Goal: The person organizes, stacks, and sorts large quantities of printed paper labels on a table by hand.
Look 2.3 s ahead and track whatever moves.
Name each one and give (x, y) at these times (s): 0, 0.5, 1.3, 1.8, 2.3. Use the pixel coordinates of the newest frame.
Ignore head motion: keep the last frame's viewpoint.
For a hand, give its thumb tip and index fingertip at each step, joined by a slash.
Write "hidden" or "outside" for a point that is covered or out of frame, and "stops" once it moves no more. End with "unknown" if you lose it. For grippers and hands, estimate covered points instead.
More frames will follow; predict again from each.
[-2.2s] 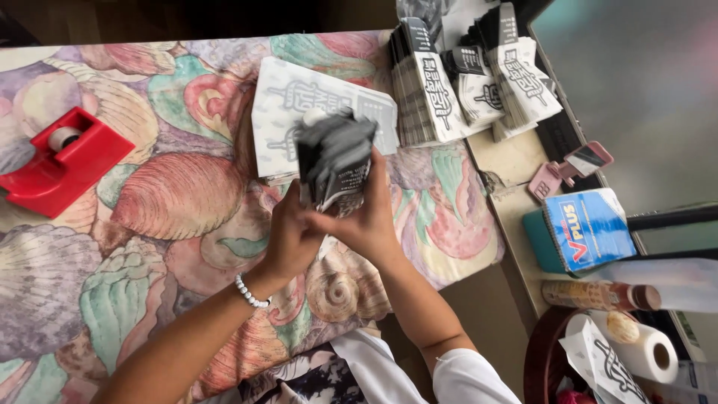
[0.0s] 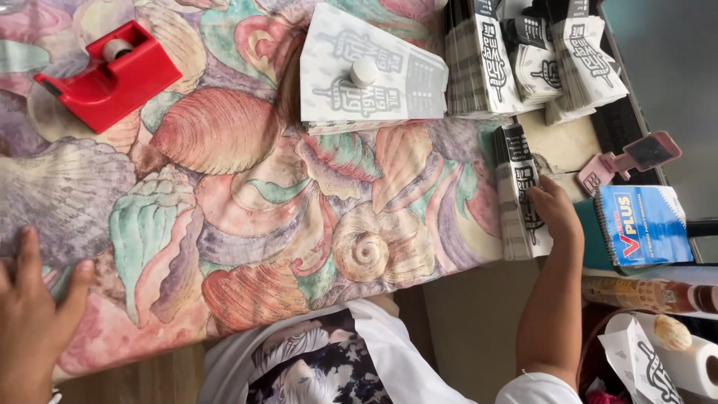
right hand: (531, 194)/(528, 186) (400, 134)/(403, 105) (342, 105)/(348, 104) (348, 101)/(354, 101) (346, 106)/(347, 101)

